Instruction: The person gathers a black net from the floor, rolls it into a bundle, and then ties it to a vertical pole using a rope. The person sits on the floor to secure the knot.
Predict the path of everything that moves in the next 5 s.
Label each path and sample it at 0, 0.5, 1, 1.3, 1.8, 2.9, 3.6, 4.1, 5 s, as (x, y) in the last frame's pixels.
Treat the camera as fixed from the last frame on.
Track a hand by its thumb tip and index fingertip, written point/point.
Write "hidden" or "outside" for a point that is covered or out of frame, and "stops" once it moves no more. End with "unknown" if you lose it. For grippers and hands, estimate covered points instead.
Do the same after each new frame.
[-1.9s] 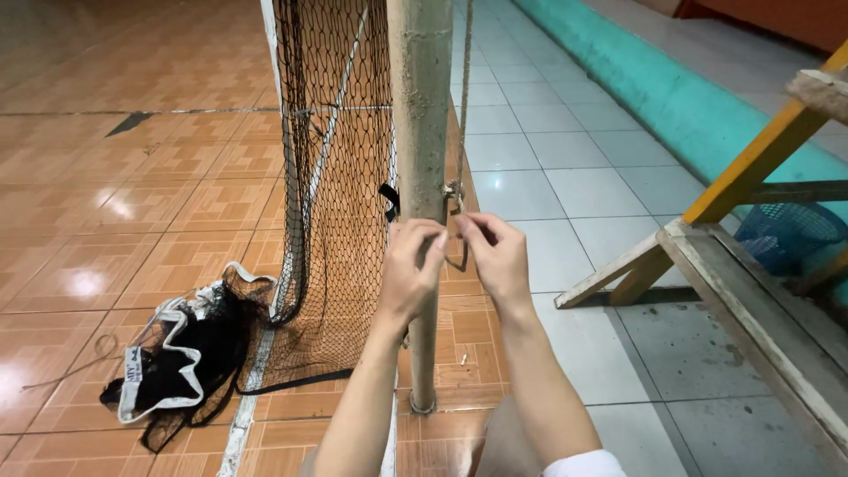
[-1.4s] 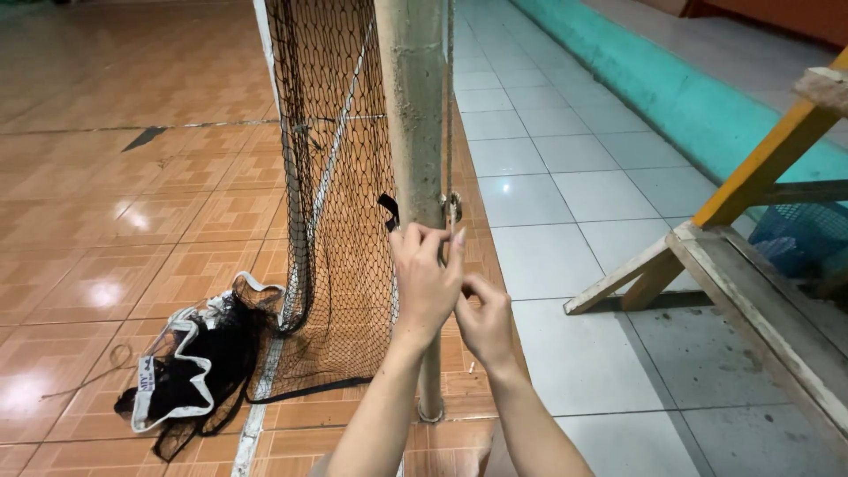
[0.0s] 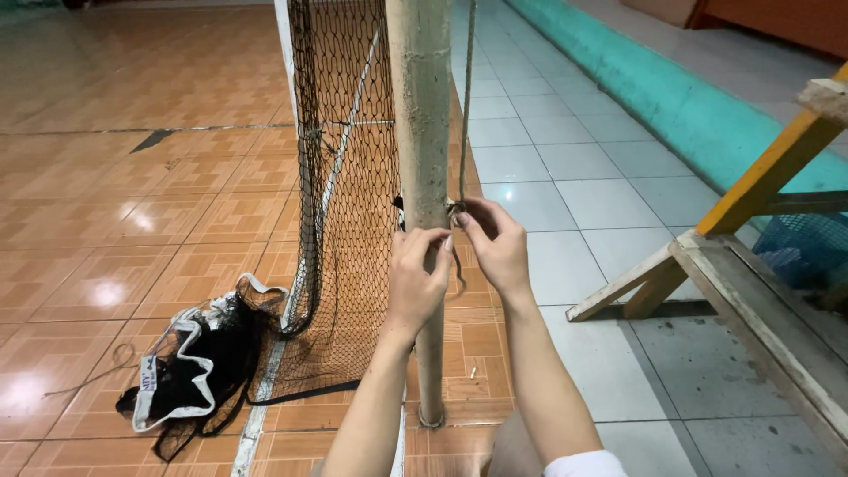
tan rope: (464, 146) (456, 152) (475, 156) (458, 163) (455, 159) outside stops
left hand: (449, 244)/(452, 236) (452, 248)/(456, 240) (452, 247)/(455, 239) (453, 252)/(457, 243) (454, 253)/(456, 243) (446, 213)/(443, 208) (461, 140)/(465, 148) (463, 118)/(467, 119) (561, 200)/(564, 197)
right hand: (461, 216)/(464, 199) (454, 234)/(450, 222) (483, 244)/(479, 246) (458, 279)/(453, 273) (452, 281)/(444, 279) (457, 240)/(452, 237) (482, 130)/(470, 136) (496, 121)/(486, 128) (608, 191)/(612, 195)

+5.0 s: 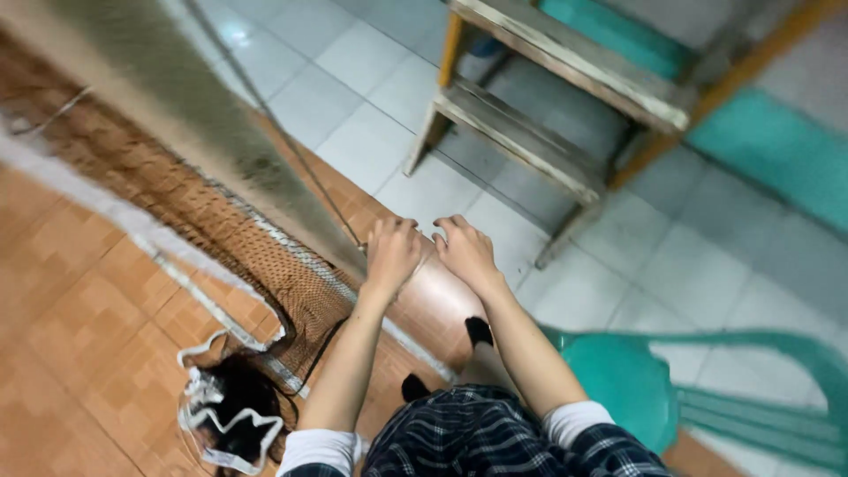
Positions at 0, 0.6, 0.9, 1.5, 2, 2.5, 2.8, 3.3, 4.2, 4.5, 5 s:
left hand: (418, 236)/(414, 227) (447, 270)/(450, 262) (433, 270)/(435, 263) (393, 274)/(392, 270) (402, 265)/(403, 261) (412, 220)/(409, 207) (408, 199)/(406, 198) (409, 213)/(411, 209) outside unknown
right hand: (439, 237)/(436, 226) (468, 276)/(466, 265) (453, 276)/(451, 263) (401, 258)/(400, 251) (408, 245)/(405, 237) (424, 215)/(421, 209) (423, 179)/(418, 178) (410, 182)/(406, 184) unknown

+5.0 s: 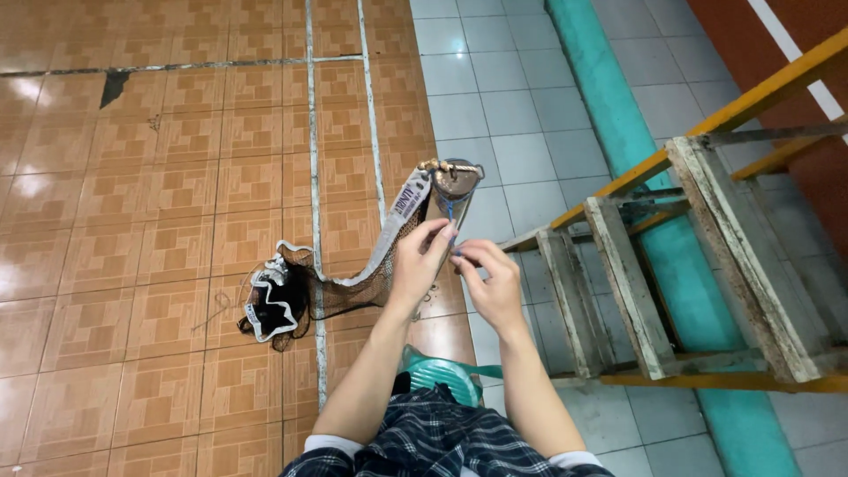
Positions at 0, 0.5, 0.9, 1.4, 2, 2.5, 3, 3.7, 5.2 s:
thin blue cord: (452, 228) (443, 247) (443, 245) (450, 228) (446, 214) (444, 231) (450, 224) (462, 213) (475, 206)
left hand: (449, 233)/(452, 224) (449, 227)/(449, 221) (449, 228)/(449, 224) (444, 237)/(453, 236) (441, 212)/(445, 204) (442, 214)/(454, 222) (443, 222)/(455, 218) (426, 206)/(426, 207) (431, 184)/(432, 172)
right hand: (454, 257)/(452, 253) (437, 291)/(438, 290) (429, 296)/(430, 287) (461, 207)/(461, 202) (451, 206)/(469, 203) (458, 204)/(477, 202) (472, 202)/(479, 196) (491, 204)/(489, 199) (488, 213)/(498, 200)

